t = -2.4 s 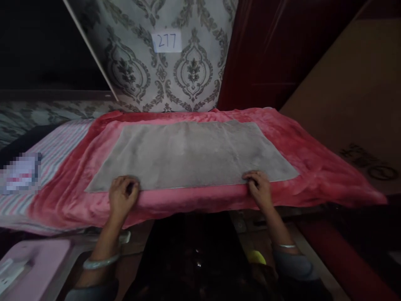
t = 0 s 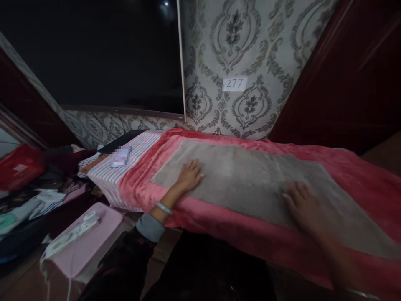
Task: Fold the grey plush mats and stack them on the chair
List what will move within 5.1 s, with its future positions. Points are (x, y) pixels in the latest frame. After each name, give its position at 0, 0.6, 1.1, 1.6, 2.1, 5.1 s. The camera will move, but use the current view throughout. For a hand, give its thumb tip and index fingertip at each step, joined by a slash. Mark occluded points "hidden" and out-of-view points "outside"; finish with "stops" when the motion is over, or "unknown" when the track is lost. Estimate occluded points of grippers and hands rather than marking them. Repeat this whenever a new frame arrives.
left hand: (201, 175)/(201, 165) (210, 180)/(210, 169) (183, 145)/(182, 144) (186, 142)/(183, 143) (180, 142)/(179, 142) (189, 160)/(188, 154)

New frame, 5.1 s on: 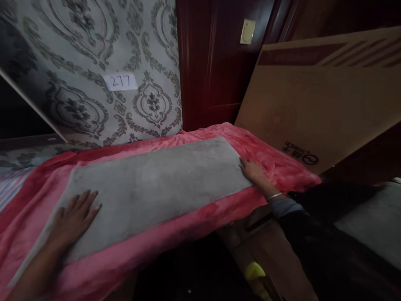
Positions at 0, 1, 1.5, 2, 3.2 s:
grey plush mat: (157, 186) (157, 186) (157, 186) (157, 186) (163, 192)
left hand: (94, 202)/(93, 191) (89, 239)/(87, 226) (130, 238)/(133, 232) (162, 231)/(163, 223) (139, 224)/(140, 223)
right hand: (241, 162)/(241, 157) (229, 185)/(227, 175) (173, 220)/(172, 211) (166, 226)/(164, 222) (237, 184)/(235, 189)

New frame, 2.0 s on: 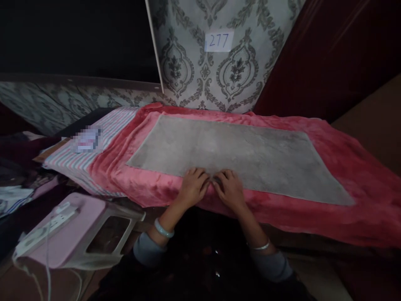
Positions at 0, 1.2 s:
grey plush mat: (232, 154) (221, 149)
left hand: (208, 182)/(210, 178) (195, 168)/(194, 168)
right hand: (213, 181)/(211, 178) (307, 183)/(297, 189)

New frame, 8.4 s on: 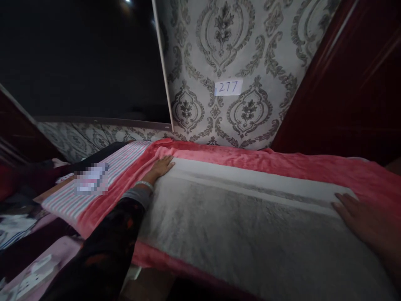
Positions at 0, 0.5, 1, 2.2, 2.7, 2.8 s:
grey plush mat: (251, 222) (251, 222) (240, 217) (232, 209) (230, 219) (230, 220)
left hand: (174, 163)/(173, 157) (161, 186)/(162, 175) (124, 209)/(126, 200) (119, 210)/(123, 209) (119, 207)/(123, 203) (119, 206)/(123, 202)

